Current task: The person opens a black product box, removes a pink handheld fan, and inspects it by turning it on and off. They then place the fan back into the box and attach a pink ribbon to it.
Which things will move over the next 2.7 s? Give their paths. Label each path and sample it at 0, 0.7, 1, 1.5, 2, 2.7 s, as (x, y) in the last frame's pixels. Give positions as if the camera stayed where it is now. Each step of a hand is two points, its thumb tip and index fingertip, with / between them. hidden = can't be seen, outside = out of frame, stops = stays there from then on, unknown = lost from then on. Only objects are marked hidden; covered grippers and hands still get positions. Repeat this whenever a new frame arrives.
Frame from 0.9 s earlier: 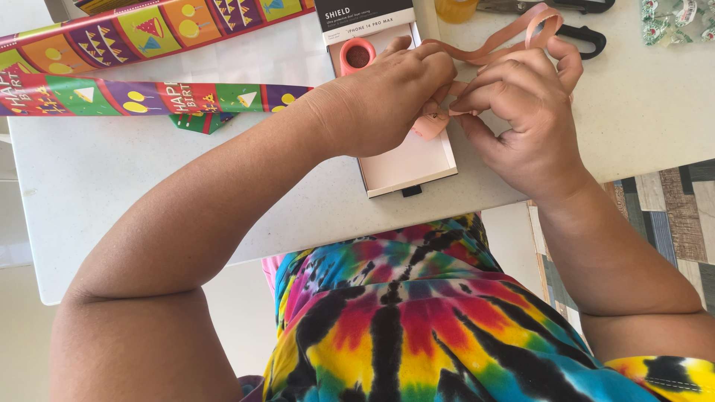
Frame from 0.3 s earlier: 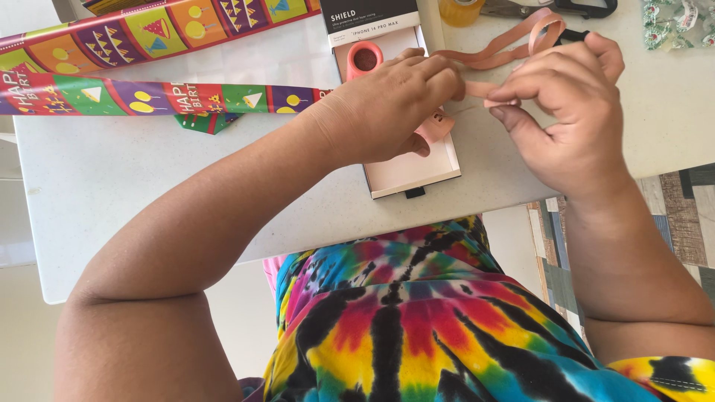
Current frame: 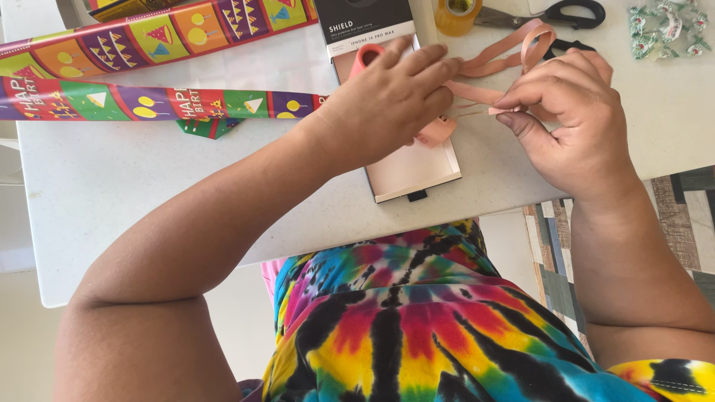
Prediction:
pink handheld fan: (404, 97) (410, 104) (415, 71) (366, 21) (376, 87) (381, 109)
pink ribbon lanyard: (500, 58) (490, 54) (535, 48) (496, 27) (406, 98) (421, 115)
left hand: (411, 137)/(442, 87) (380, 97)/(386, 37) (398, 43)/outside outside (386, 42)/outside (390, 71)/(376, 32)
right hand: (491, 113)/(507, 109) (535, 110)/(561, 87) (623, 7)/(622, 6) outside (462, 30)/(454, 14) (425, 65)/(431, 53)

